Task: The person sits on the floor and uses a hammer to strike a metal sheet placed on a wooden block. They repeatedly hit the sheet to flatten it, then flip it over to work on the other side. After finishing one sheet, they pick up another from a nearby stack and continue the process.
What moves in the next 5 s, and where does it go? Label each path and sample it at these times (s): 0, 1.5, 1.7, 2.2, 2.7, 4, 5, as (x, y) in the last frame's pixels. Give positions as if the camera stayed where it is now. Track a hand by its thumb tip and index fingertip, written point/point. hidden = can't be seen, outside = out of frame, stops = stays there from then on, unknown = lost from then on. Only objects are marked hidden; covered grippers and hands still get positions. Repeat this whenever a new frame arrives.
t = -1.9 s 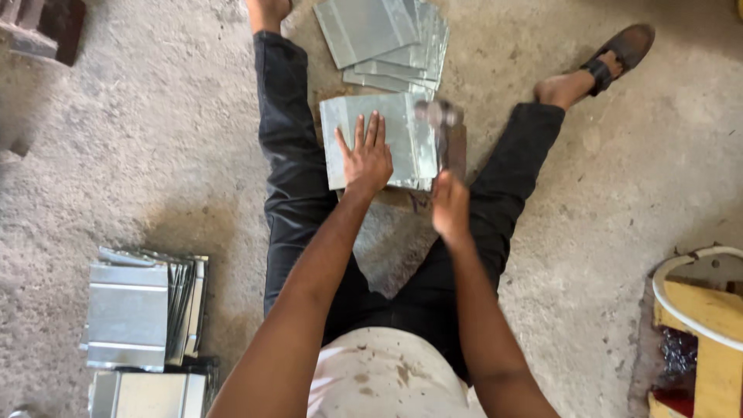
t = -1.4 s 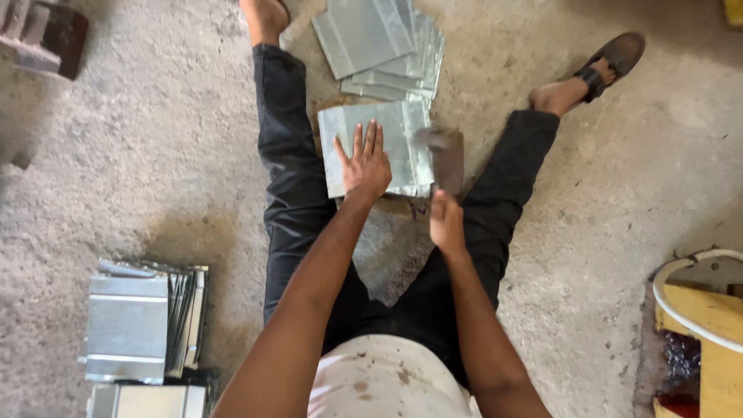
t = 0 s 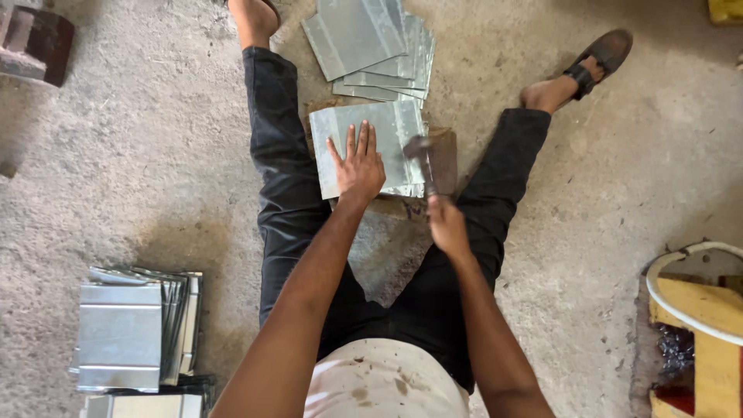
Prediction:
ball-peen hammer: (427, 174) (444, 175) (456, 191) (439, 164) (430, 199) (440, 216) (457, 205)
galvanized metal sheet: (366, 149) (371, 147) (372, 147) (371, 146) (363, 142) (329, 141) (379, 169)
left hand: (379, 153)/(371, 124) (379, 153)/(371, 124) (379, 154)/(371, 126) (377, 152)/(370, 123) (375, 149)/(369, 120) (338, 174)/(320, 172) (344, 159)/(318, 152)
right hand: (440, 196)/(434, 210) (449, 206)/(444, 221) (447, 215)/(441, 218) (445, 197)/(439, 211) (441, 225)/(438, 239) (435, 228)/(432, 245) (450, 225)/(448, 224)

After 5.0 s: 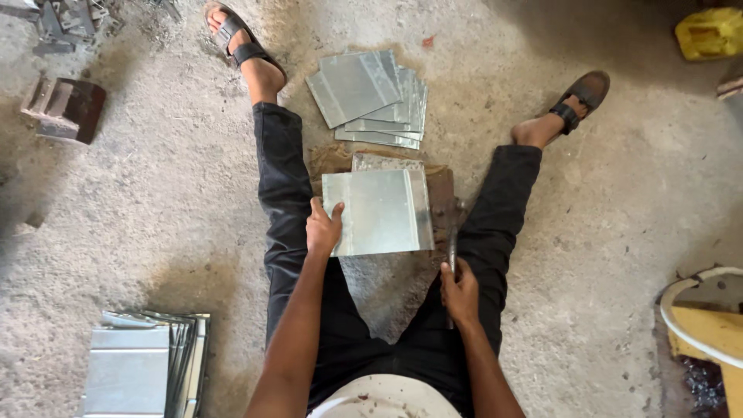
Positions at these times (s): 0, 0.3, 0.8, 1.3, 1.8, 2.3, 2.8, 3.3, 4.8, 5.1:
ball-peen hammer: (452, 242) (609, 234) (477, 147) (467, 152) (449, 150) (456, 164) (432, 182) (453, 185) (529, 191) (422, 207)
galvanized metal sheet: (377, 211) (372, 211) (370, 206) (371, 207) (370, 205) (373, 209) (373, 209) (364, 191) stops
right hand: (446, 261)/(444, 261) (532, 268)/(520, 247) (482, 210)/(465, 226) (478, 198)/(463, 218) (469, 197)/(462, 221) (462, 198)/(458, 218) (448, 213)/(452, 228) (449, 214)/(446, 223) (505, 251)/(478, 243) (448, 237)/(441, 248)

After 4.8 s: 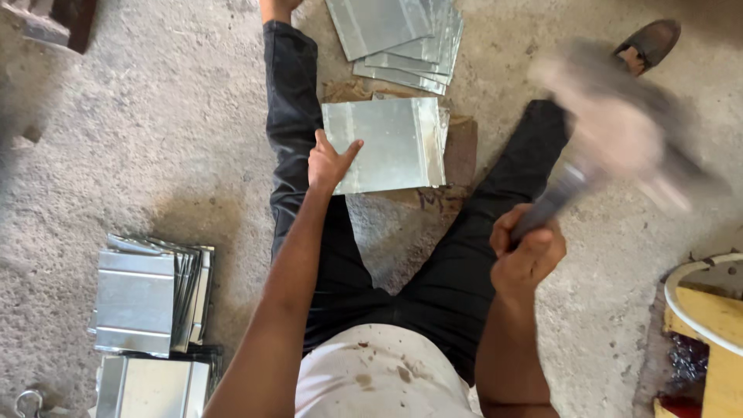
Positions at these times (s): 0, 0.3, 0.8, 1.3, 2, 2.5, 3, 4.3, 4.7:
ball-peen hammer: (577, 178) (443, 173) (554, 227) (622, 228) (496, 218) (562, 257) (480, 220) (456, 165) (459, 160)
left hand: (362, 146)/(325, 140) (362, 148)/(326, 140) (357, 141)/(323, 135) (360, 134)/(322, 127) (362, 128)/(325, 121) (362, 128)/(325, 120) (362, 127)/(326, 122) (357, 135)/(322, 132) (357, 145)/(322, 142)
right hand: (538, 241)/(505, 225) (465, 209)/(455, 218) (495, 232)/(489, 230) (542, 260)/(513, 247) (477, 247)/(465, 251) (503, 266)/(488, 260) (463, 252)/(457, 252) (461, 202)/(458, 212) (466, 196)/(457, 212)

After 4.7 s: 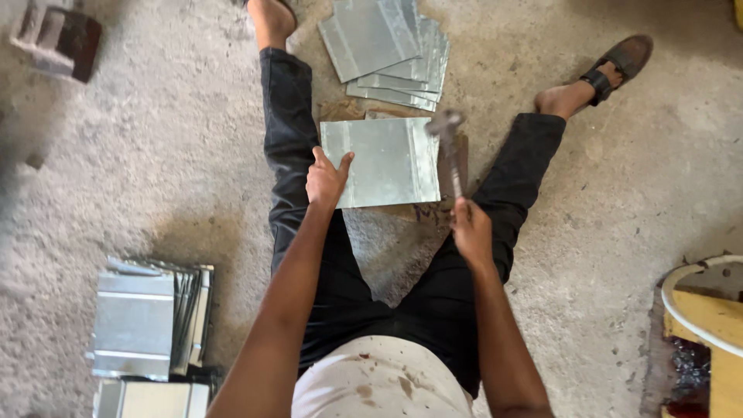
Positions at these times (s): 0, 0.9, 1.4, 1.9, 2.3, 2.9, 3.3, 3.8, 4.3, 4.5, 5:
ball-peen hammer: (453, 163) (438, 145) (439, 163) (446, 159) (438, 170) (461, 147) (440, 181) (459, 171) (477, 174) (497, 195) (460, 198)
left hand: (353, 154)/(320, 153) (352, 163)/(321, 163) (351, 163)/(320, 163) (351, 162)/(319, 162) (350, 164)/(317, 162) (351, 164)/(322, 166) (349, 163)/(321, 165) (349, 163)/(320, 164) (353, 169)/(324, 160) (351, 168)/(325, 159) (347, 157)/(321, 151)
right hand: (461, 197)/(454, 213) (454, 177)/(452, 191) (453, 198)/(453, 209) (457, 195)/(456, 208) (450, 195)/(453, 193) (469, 192)/(459, 209) (454, 219)/(451, 229) (468, 215)/(458, 229) (480, 224)/(470, 235) (468, 226)/(458, 232) (454, 231)/(450, 234)

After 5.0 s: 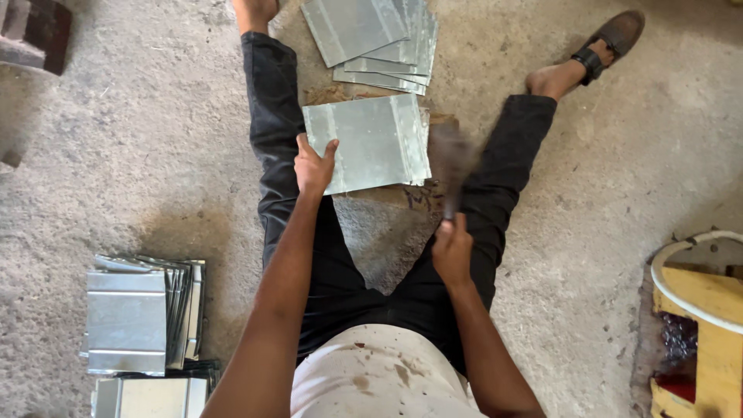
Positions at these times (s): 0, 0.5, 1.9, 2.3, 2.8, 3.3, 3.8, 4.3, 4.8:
ball-peen hammer: (453, 183) (448, 192) (455, 200) (480, 185) (452, 174) (427, 181) (440, 172) (439, 188) (453, 187)
galvanized metal sheet: (365, 144) (364, 144) (352, 137) (354, 154) (347, 154) (344, 149) (342, 147) (339, 143) (366, 130)
left hand: (337, 143)/(310, 137) (335, 140)/(309, 134) (313, 141)/(306, 132) (308, 151)/(294, 135) (304, 151)/(289, 138) (301, 148)/(287, 135) (300, 147)/(285, 135) (295, 146)/(280, 136) (348, 196)/(370, 180)
right hand: (447, 217)/(443, 220) (447, 224)/(446, 231) (450, 226)/(441, 239) (458, 229)/(454, 223) (443, 216)/(450, 205) (440, 217)/(447, 206) (443, 216)/(452, 206) (445, 223)/(451, 212) (457, 218)/(444, 217)

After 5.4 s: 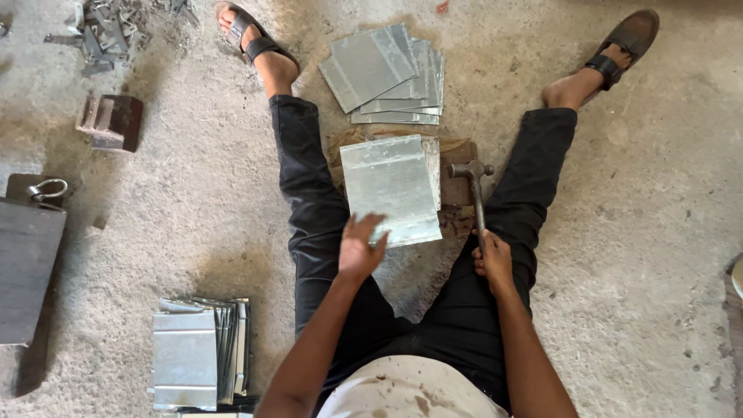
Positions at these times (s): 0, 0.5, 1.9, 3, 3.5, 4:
ball-peen hammer: (478, 202) (477, 200) (468, 204) (474, 219) stops
galvanized metal sheet: (390, 192) (393, 194) (383, 57) (383, 57) (383, 57) (381, 69)
left hand: (385, 230)/(382, 214) (352, 211)/(346, 205) (372, 174)/(371, 171) (360, 119)/(343, 102) (373, 121)/(351, 99) (374, 96)/(355, 89)
right hand: (486, 231)/(473, 233) (481, 230)/(470, 238) (452, 232)/(465, 217) (477, 253)/(488, 239) stops

